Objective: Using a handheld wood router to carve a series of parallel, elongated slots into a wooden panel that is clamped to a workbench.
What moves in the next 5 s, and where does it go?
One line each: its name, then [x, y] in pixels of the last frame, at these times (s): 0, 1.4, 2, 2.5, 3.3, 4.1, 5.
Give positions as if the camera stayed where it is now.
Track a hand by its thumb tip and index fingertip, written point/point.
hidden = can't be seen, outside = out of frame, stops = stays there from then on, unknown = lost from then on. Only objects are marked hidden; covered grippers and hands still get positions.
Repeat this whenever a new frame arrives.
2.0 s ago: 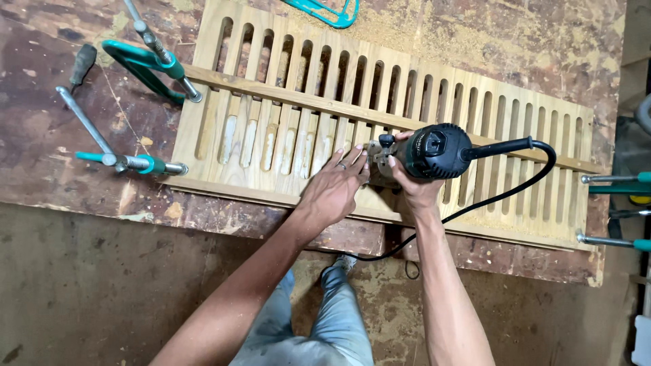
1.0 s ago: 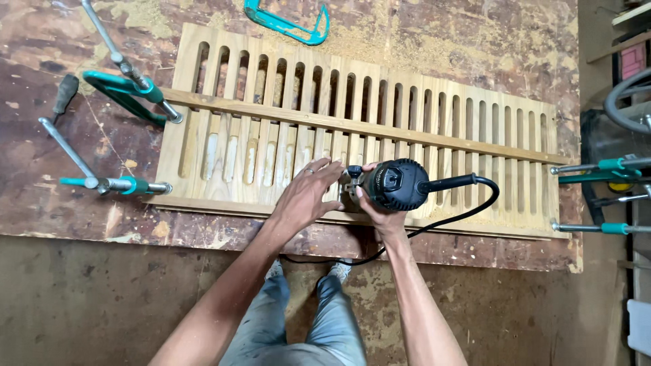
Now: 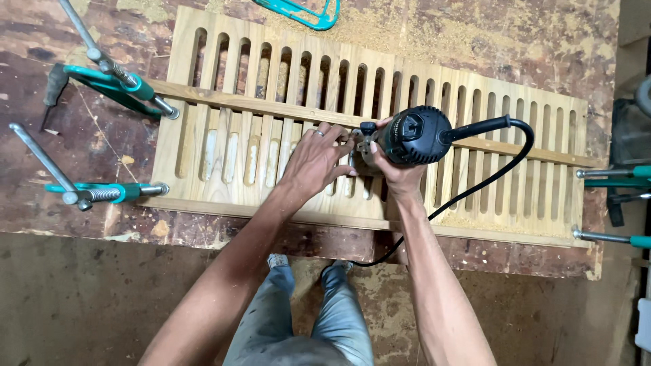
black and teal corded wood router: [403, 140] [406, 183] [407, 172] [406, 127] [426, 135] [426, 174] [426, 153]
left hand: [352, 172]/[352, 150] [352, 216]/[351, 185] [356, 214]/[352, 184] [365, 199]/[350, 175] [387, 205]/[373, 174] [374, 208]/[373, 172] [375, 182]/[373, 154]
right hand: [369, 143]/[382, 129] [369, 185]/[387, 169] [372, 174]/[389, 161] [374, 119]/[386, 117] [402, 127]/[415, 124] [391, 170]/[409, 159] [392, 149]/[411, 134]

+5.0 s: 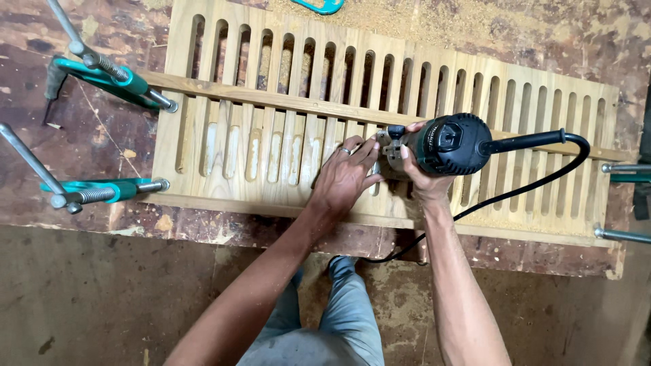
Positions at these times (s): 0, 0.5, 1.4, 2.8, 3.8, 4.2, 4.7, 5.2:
black and teal corded wood router: [435, 148] [435, 140] [439, 170] [431, 192] [442, 142] [444, 145] [442, 160] [442, 176]
left hand: [381, 178]/[379, 148] [384, 171]/[379, 143] [390, 238]/[379, 172] [386, 215]/[374, 184] [386, 173]/[379, 164] [412, 242]/[394, 165] [409, 240]/[389, 179] [404, 239]/[388, 191]
right hand: [399, 144]/[419, 128] [400, 137]/[421, 121] [401, 176]/[434, 152] [390, 188]/[414, 173] [403, 156]/[428, 126] [407, 162]/[429, 137] [405, 176]/[429, 150] [405, 189]/[428, 167]

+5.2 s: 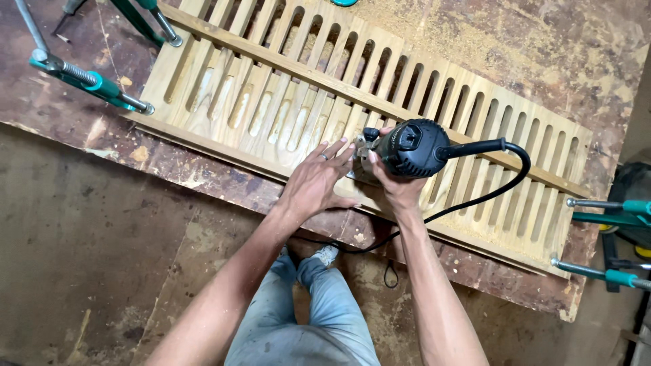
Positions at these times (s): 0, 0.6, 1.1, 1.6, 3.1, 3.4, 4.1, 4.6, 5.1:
black and teal corded wood router: [403, 151] [402, 150] [399, 164] [399, 172] [406, 123] [409, 116] [413, 124] [403, 151] [399, 170]
left hand: [358, 210]/[353, 164] [368, 224]/[366, 203] [341, 209]/[353, 144] [338, 206]/[350, 150] [351, 151]/[355, 129] [354, 146]/[357, 124] [359, 156]/[361, 139] [353, 172]/[352, 156] [349, 182]/[350, 169]
right hand: [365, 153]/[389, 135] [364, 151]/[384, 135] [361, 163]/[380, 146] [361, 167]/[380, 152] [368, 116]/[389, 101] [369, 109]/[391, 95] [376, 125]/[410, 103] [367, 155]/[400, 132] [355, 173]/[385, 153]

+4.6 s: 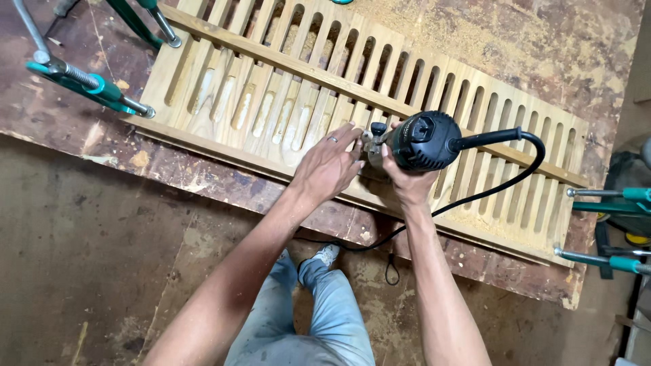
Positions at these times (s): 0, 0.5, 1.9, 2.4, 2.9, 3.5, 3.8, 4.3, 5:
black and teal corded wood router: [412, 144] [409, 164] [418, 112] [422, 112] [415, 139] [412, 152] [416, 131] [415, 100] [435, 103]
left hand: [361, 167]/[359, 152] [358, 178]/[357, 165] [356, 148]/[360, 124] [364, 150]/[369, 127] [357, 174]/[360, 150] [356, 181]/[358, 159] [361, 175]/[361, 151] [370, 157]/[353, 150] [397, 162]/[365, 165]
right hand: [377, 150]/[410, 125] [365, 168]/[395, 146] [380, 112]/[413, 90] [384, 113]/[414, 88] [378, 137]/[403, 119] [376, 147]/[402, 131] [383, 125]/[406, 111] [401, 82]/[413, 76] [418, 89]/[423, 91]

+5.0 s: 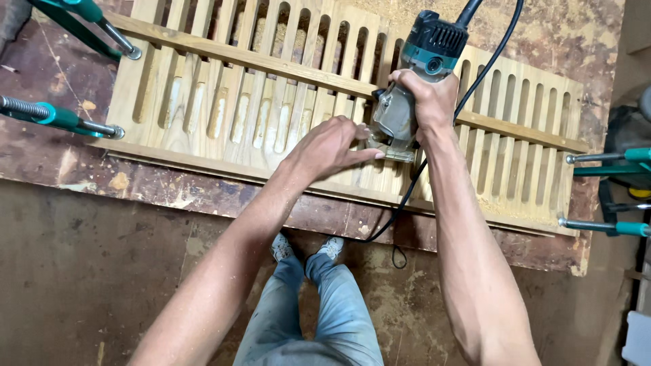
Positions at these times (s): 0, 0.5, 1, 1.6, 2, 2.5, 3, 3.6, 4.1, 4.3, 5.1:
black and teal corded wood router: [417, 86] [423, 103] [424, 126] [423, 124] [425, 111] [426, 102] [430, 106] [426, 135] [424, 150] [423, 153] [418, 161]
left hand: [384, 154]/[352, 160] [381, 170]/[368, 146] [373, 172]/[368, 141] [367, 163]/[365, 137] [370, 148]/[366, 125] [371, 141]/[369, 118] [375, 147]/[372, 121] [364, 162]/[368, 147] [377, 199]/[368, 152] [377, 205]/[368, 156] [372, 207]/[367, 154]
right hand: [397, 73]/[404, 74] [394, 100]/[407, 95] [385, 125]/[399, 117] [384, 123]/[401, 108] [389, 108]/[407, 94] [391, 98]/[411, 83] [389, 105]/[413, 85] [388, 136]/[410, 118] [387, 147]/[407, 132] [386, 151]/[408, 135] [382, 156]/[404, 143]

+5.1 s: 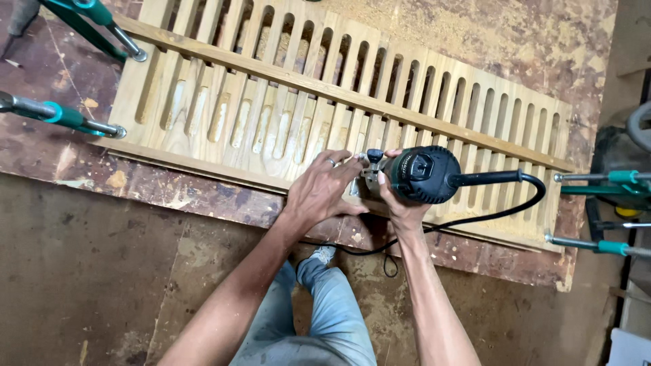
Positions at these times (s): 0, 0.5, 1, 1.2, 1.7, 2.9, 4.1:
black and teal corded wood router: [410, 176] [410, 159] [417, 126] [421, 120] [426, 122] [414, 178] [419, 124]
left hand: [364, 218]/[362, 166] [375, 212]/[360, 141] [360, 159]/[362, 118] [362, 154]/[363, 115] [368, 156]/[371, 117] [352, 223]/[358, 163] [368, 157]/[367, 128]
right hand: [376, 169]/[397, 157] [377, 153]/[401, 142] [382, 122]/[411, 105] [386, 115]/[414, 97] [386, 121]/[418, 98] [377, 173]/[409, 158] [383, 123]/[416, 102]

